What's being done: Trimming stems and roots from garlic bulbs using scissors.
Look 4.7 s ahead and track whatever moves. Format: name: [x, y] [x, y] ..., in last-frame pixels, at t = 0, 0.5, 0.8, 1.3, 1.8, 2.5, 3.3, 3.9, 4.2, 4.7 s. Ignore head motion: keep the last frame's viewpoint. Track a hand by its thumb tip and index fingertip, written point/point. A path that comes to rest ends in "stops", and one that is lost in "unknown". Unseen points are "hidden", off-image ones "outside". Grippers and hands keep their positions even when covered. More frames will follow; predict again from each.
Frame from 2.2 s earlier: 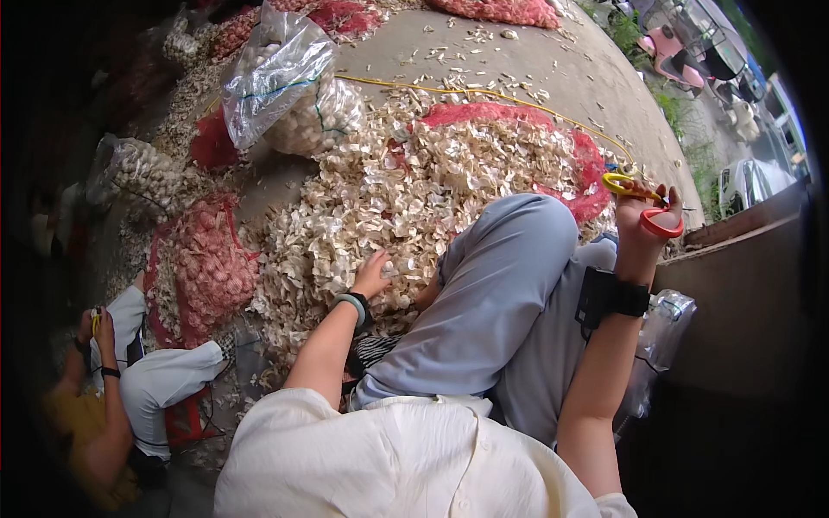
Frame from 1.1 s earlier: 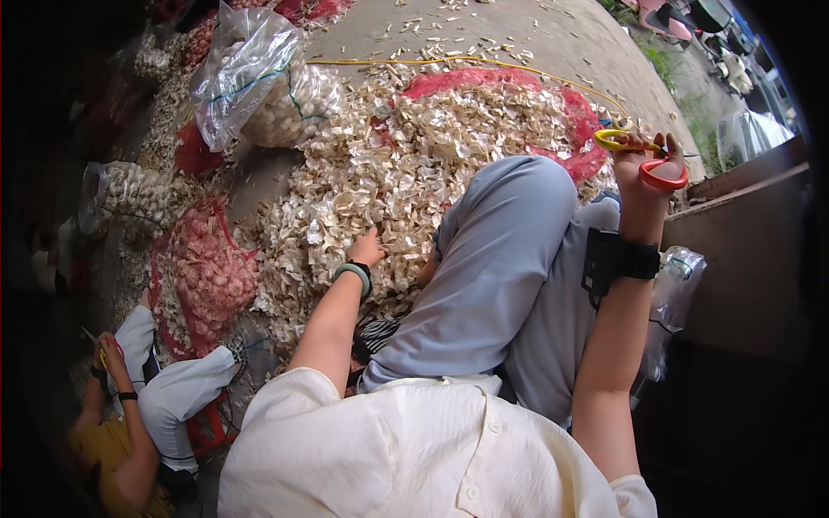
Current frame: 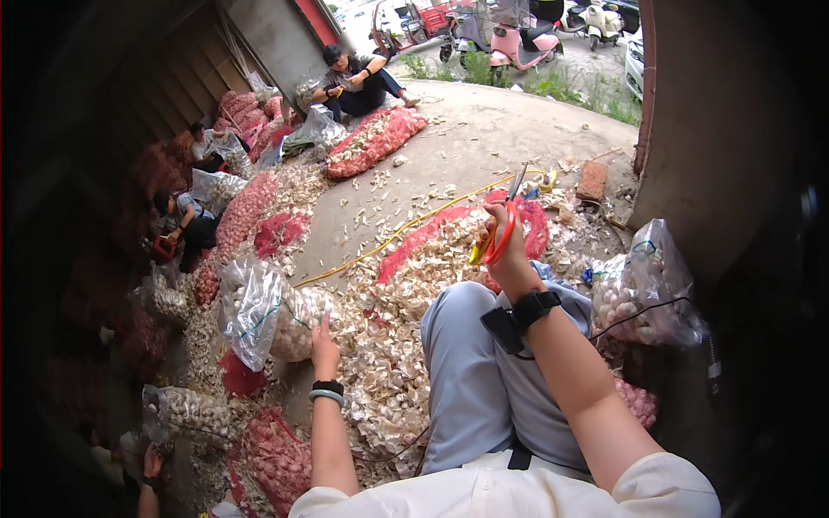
red and yellow scissors: [505, 218] [485, 216] [496, 218] [467, 224] [407, 279] [432, 298] stops
garlic bulb: [338, 362] [300, 327] [313, 328] [316, 342] [386, 303] [409, 311] [421, 307] [422, 305] [420, 306] [416, 309]
left hand: [329, 335]/[319, 319] [282, 322]/[294, 315] [296, 325]/[301, 311] [298, 337]/[318, 335] [390, 303]/[391, 302] [377, 459]/[369, 455] outside outside outside outside
right hand: [488, 205]/[493, 209] [470, 208]/[473, 207] [479, 206]/[482, 210] [450, 215]/[450, 209] [390, 283]/[388, 280] [418, 299]/[411, 287] [431, 297]/[423, 283] [430, 295]/[423, 278] [429, 297]/[420, 280] [426, 299]/[417, 281]

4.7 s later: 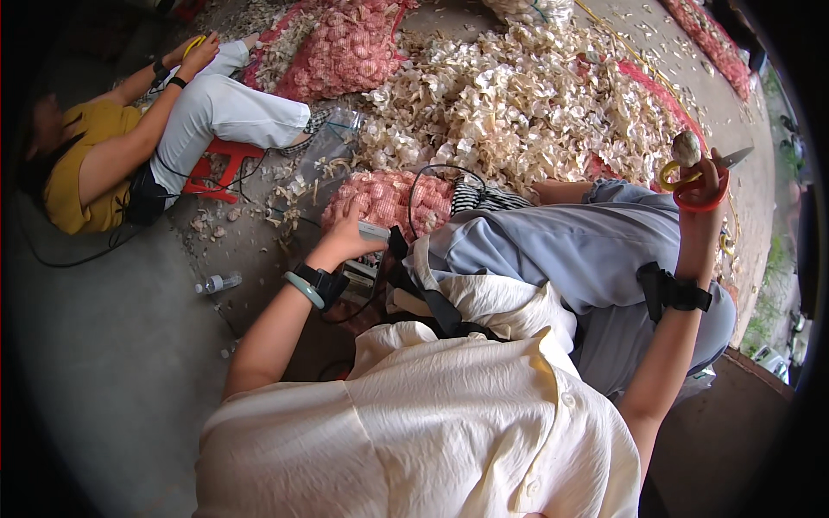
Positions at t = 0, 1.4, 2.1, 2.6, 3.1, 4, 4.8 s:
red and yellow scissors: [703, 174] [708, 174] [713, 154] [762, 197] [766, 253] [746, 211] [747, 220]
garlic bulb: [685, 148] [678, 151] [683, 138] [739, 164] [751, 217] [751, 168] [748, 176]
white smartphone: [372, 236] [367, 268] hidden hidden hidden hidden hidden
left hand: [383, 245]/[362, 201] [374, 214]/[364, 225] [525, 98]/[512, 80] [747, 164]/[737, 166] [759, 202]/[751, 223] [757, 178]/[757, 156] [753, 165]/[755, 169]
right hand: [705, 163]/[708, 147] [702, 159]/[708, 151] [698, 144]/[711, 135] [754, 174]/[764, 179] [764, 227]/[771, 239] [733, 201]/[752, 203] [746, 209]/[749, 213]

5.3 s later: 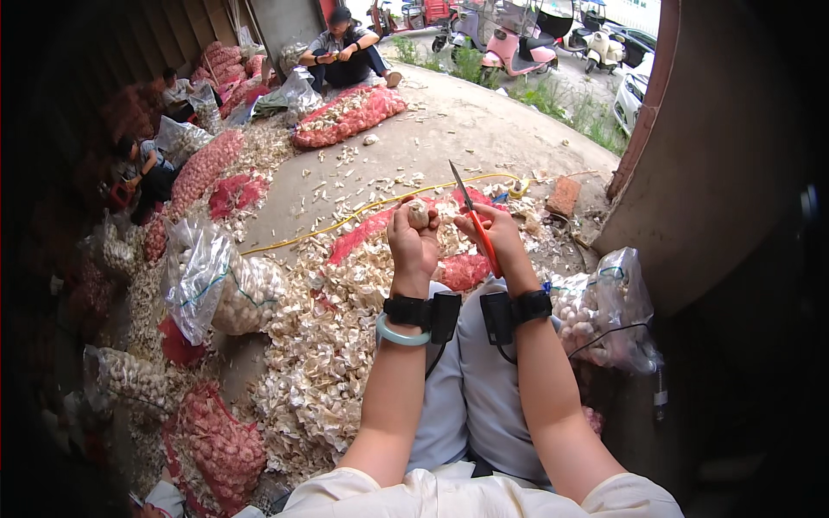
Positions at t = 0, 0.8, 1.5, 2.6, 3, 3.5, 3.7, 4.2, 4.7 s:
left hand: [403, 205]/[410, 197] [410, 209]/[415, 208] [421, 210]/[415, 204] [404, 204]/[410, 195] [405, 202]/[413, 195] [416, 199]/[427, 194] [419, 203]/[425, 195] [412, 207]/[417, 205] [408, 208]/[412, 207]

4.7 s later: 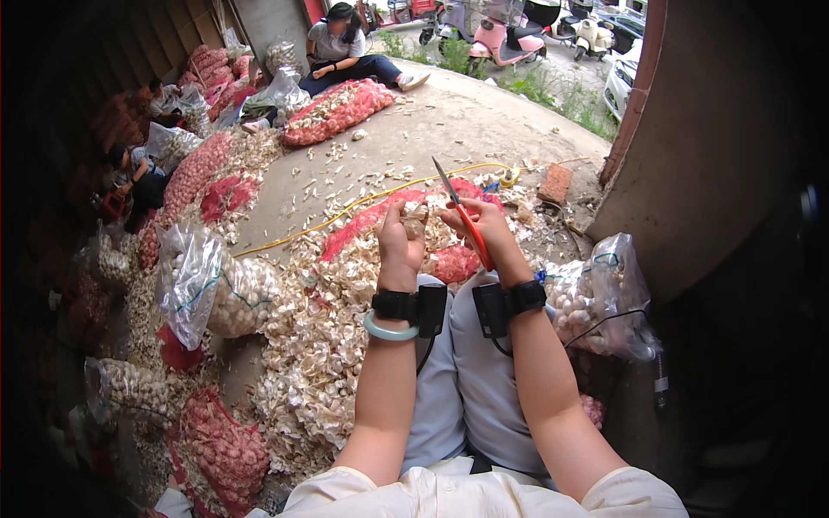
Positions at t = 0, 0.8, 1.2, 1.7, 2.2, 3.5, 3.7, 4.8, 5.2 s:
garlic bulb: [413, 218] [411, 217] [412, 220] [409, 223] [399, 214] [406, 215] [406, 215] [397, 216] [394, 214]
left hand: [395, 201]/[400, 200] [400, 201]/[406, 202] [404, 201]/[401, 200] [396, 203]/[397, 199] [398, 204]/[392, 203] [404, 202]/[399, 202] [396, 197]/[401, 200] [378, 207]/[397, 202] [369, 207]/[390, 202]

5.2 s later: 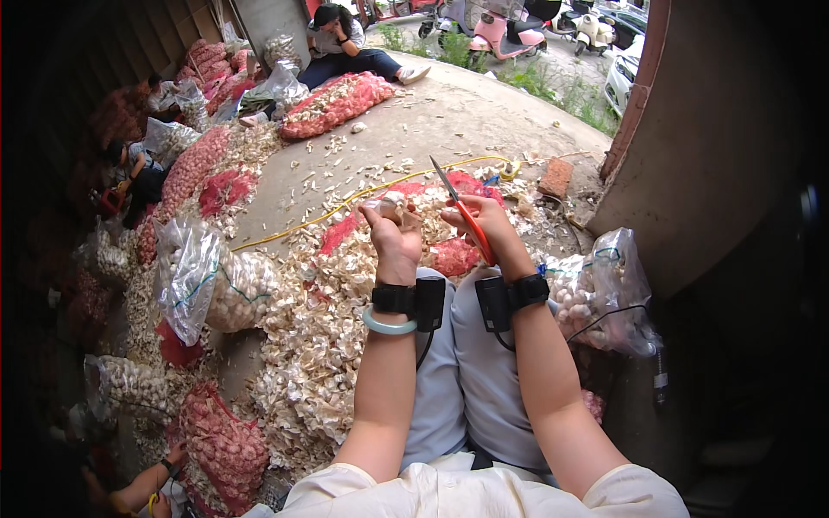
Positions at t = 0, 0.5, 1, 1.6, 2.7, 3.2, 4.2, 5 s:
garlic bulb: [391, 207] [399, 201] [406, 198] [417, 203] [414, 208] [416, 202] [413, 201] [402, 204]
left hand: [366, 200]/[388, 194] [380, 191]/[398, 190] [388, 192]/[407, 187] [413, 190]/[419, 192] [408, 185]/[414, 187] [402, 185]/[416, 183] [424, 200]/[411, 179] [408, 197]/[396, 186]

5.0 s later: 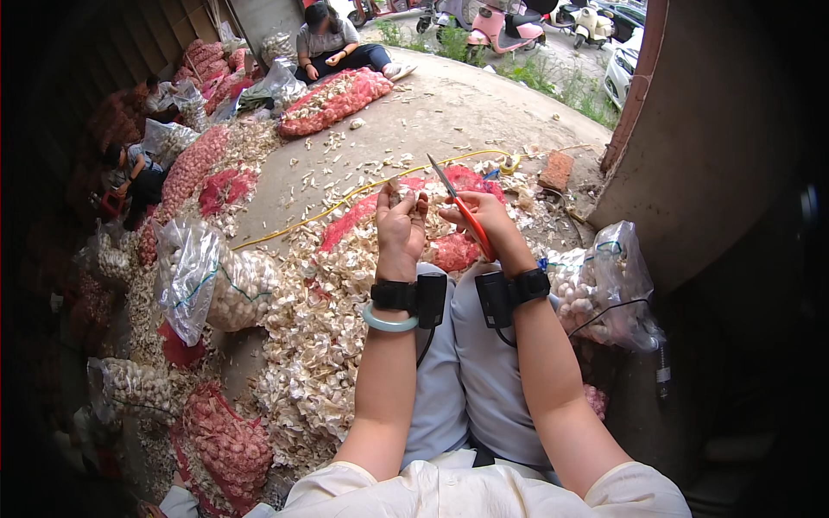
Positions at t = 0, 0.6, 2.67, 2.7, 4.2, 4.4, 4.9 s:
red and yellow scissors: [459, 203] [460, 204] [469, 192] [468, 191] [481, 187] [476, 183] [452, 205]
garlic bulb: [403, 199] [405, 193] [416, 206] [419, 205] [446, 183] [436, 181] [406, 183]
left hand: [409, 193]/[397, 181] [421, 190]/[403, 174] [397, 185]/[405, 178] [401, 185]/[408, 177] [449, 190]/[452, 172] [432, 182]/[435, 168] [388, 182]/[405, 180]
right hand: [441, 212]/[447, 204] [441, 212]/[447, 208] [447, 192]/[451, 189] [446, 191]/[451, 187] [466, 174]/[471, 168] [455, 179]/[464, 171] [425, 235]/[446, 182]

